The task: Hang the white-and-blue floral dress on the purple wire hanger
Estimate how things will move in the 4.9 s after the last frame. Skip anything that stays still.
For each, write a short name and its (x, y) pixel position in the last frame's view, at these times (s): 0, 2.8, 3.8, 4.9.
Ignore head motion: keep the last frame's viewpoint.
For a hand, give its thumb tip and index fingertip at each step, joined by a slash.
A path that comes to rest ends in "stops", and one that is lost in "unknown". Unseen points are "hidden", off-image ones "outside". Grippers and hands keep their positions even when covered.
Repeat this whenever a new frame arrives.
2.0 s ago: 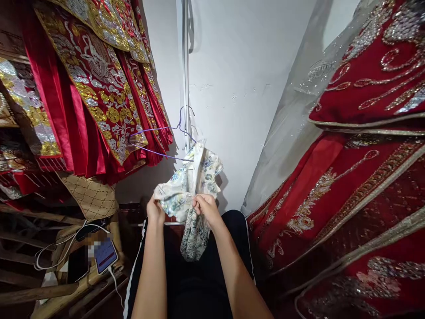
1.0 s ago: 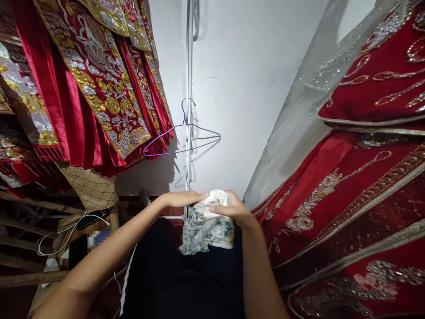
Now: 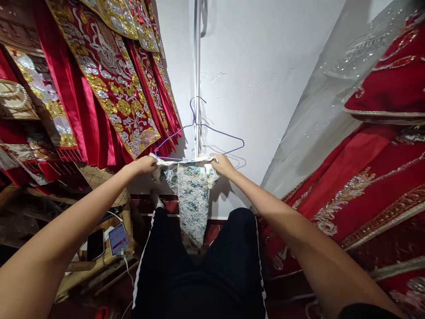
white-and-blue floral dress: (193, 195) (188, 185) (199, 185) (200, 209)
purple wire hanger: (197, 142) (199, 136) (194, 130) (172, 155)
left hand: (158, 167)/(156, 168) (166, 143)/(174, 140) (159, 139)/(158, 146) (177, 163)/(182, 168)
right hand: (213, 161)/(212, 164) (217, 156)/(217, 147) (245, 132)/(235, 140) (206, 165)/(202, 170)

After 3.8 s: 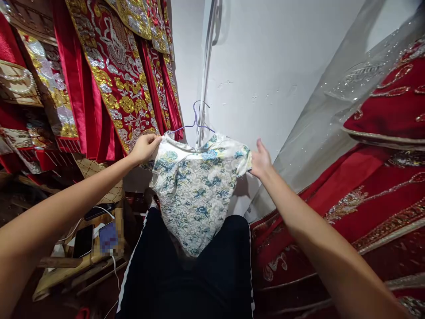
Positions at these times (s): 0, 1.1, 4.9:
white-and-blue floral dress: (197, 188) (197, 213) (197, 184)
purple wire hanger: (197, 133) (174, 156) (205, 128)
left hand: (161, 139)/(159, 146) (178, 164)/(182, 170) (185, 200)/(183, 199)
right hand: (247, 140)/(236, 147) (207, 169)/(202, 174) (162, 241)/(161, 237)

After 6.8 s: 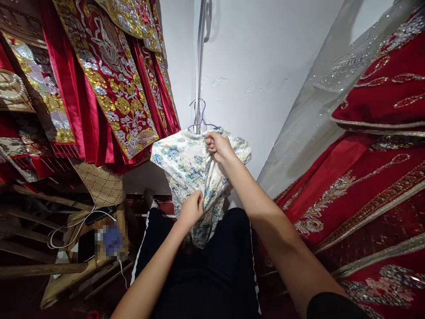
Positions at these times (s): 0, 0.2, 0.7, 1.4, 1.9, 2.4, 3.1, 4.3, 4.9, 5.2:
white-and-blue floral dress: (198, 179) (197, 179) (198, 180) (200, 204) (203, 216) (205, 197) (198, 199) (190, 189) (206, 187) (206, 182)
purple wire hanger: (201, 127) (201, 127) (201, 127) (201, 127) (201, 127) (201, 127) (201, 127) (206, 137) (206, 132) (205, 134)
left hand: (203, 201)/(203, 204) (202, 192)/(203, 192) (195, 130)/(196, 134) (162, 179)/(163, 178) (205, 186)/(208, 187) (182, 210)/(177, 218) (176, 203)/(160, 211) (171, 142)/(179, 133) (175, 134)/(178, 136) (175, 134)/(175, 137)
right hand: (206, 137)/(207, 139) (206, 136)/(205, 140) (206, 150)/(205, 156) (205, 198)/(206, 207) (212, 185)/(197, 189) (222, 158)/(219, 153) (206, 162)/(204, 159) (211, 161)/(216, 167) (243, 153)/(247, 135) (245, 161)/(241, 144)

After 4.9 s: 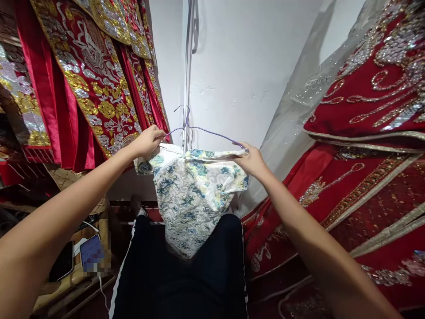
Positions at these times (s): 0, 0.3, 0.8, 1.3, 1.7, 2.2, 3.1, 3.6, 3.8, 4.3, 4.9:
white-and-blue floral dress: (193, 193) (193, 188) (186, 187) (187, 191) (195, 181) (200, 198) (172, 212) (182, 181) (182, 173) (189, 189) (183, 182)
purple wire hanger: (193, 138) (193, 140) (184, 134) (187, 137) (196, 125) (193, 144) (161, 166) (172, 136) (178, 121) (183, 133) (183, 133)
left hand: (163, 140)/(166, 142) (163, 139)/(163, 142) (164, 135)/(165, 137) (146, 145)/(147, 150) (160, 137)/(163, 131) (165, 146)/(173, 156) (148, 161)/(149, 159) (180, 184)/(182, 174) (181, 174)/(182, 171) (186, 197)/(182, 184) (193, 201)/(174, 184)
right hand: (229, 159)/(233, 142) (230, 167)/(226, 150) (219, 140)/(224, 149) (235, 141)/(228, 153) (241, 132)/(239, 141) (236, 181)/(228, 186) (210, 164)/(208, 168) (221, 127)/(220, 131) (227, 120)/(225, 125) (229, 177)/(235, 170) (187, 205)/(189, 207)

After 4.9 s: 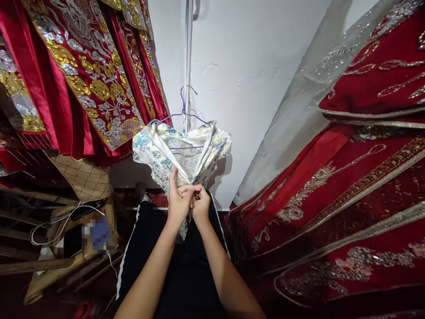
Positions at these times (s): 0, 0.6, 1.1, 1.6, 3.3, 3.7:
white-and-blue floral dress: (184, 168) (192, 168) (190, 171) (187, 166) (182, 210) (199, 211)
left hand: (195, 187)/(175, 170) (190, 123)/(174, 104) (189, 133)/(183, 111) (186, 174)/(187, 151) (196, 182)/(198, 179) (184, 164)/(197, 179)
right hand: (189, 190)/(190, 192) (192, 196)/(196, 201) (195, 130)/(191, 127) (217, 110)/(215, 117) (188, 160)/(188, 170) (196, 194)/(193, 193)

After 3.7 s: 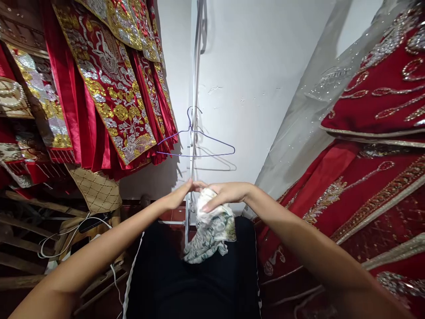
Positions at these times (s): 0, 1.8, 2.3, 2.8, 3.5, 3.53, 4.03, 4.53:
white-and-blue floral dress: (209, 226) (189, 176) (192, 186) (190, 196) (187, 191) (189, 189) (193, 192) (190, 185)
purple wire hanger: hidden hidden hidden (154, 158) (207, 144) (210, 141) (192, 144) (195, 139)
left hand: (193, 178)/(205, 193) (159, 123)/(159, 132) unknown
right hand: (207, 209)/(203, 207) (229, 134)/(223, 142) (242, 141)/(235, 149) (206, 170)/(194, 171) (223, 168)/(228, 148) (225, 165)/(232, 145) (216, 165)/(219, 144) (198, 195)/(195, 206)

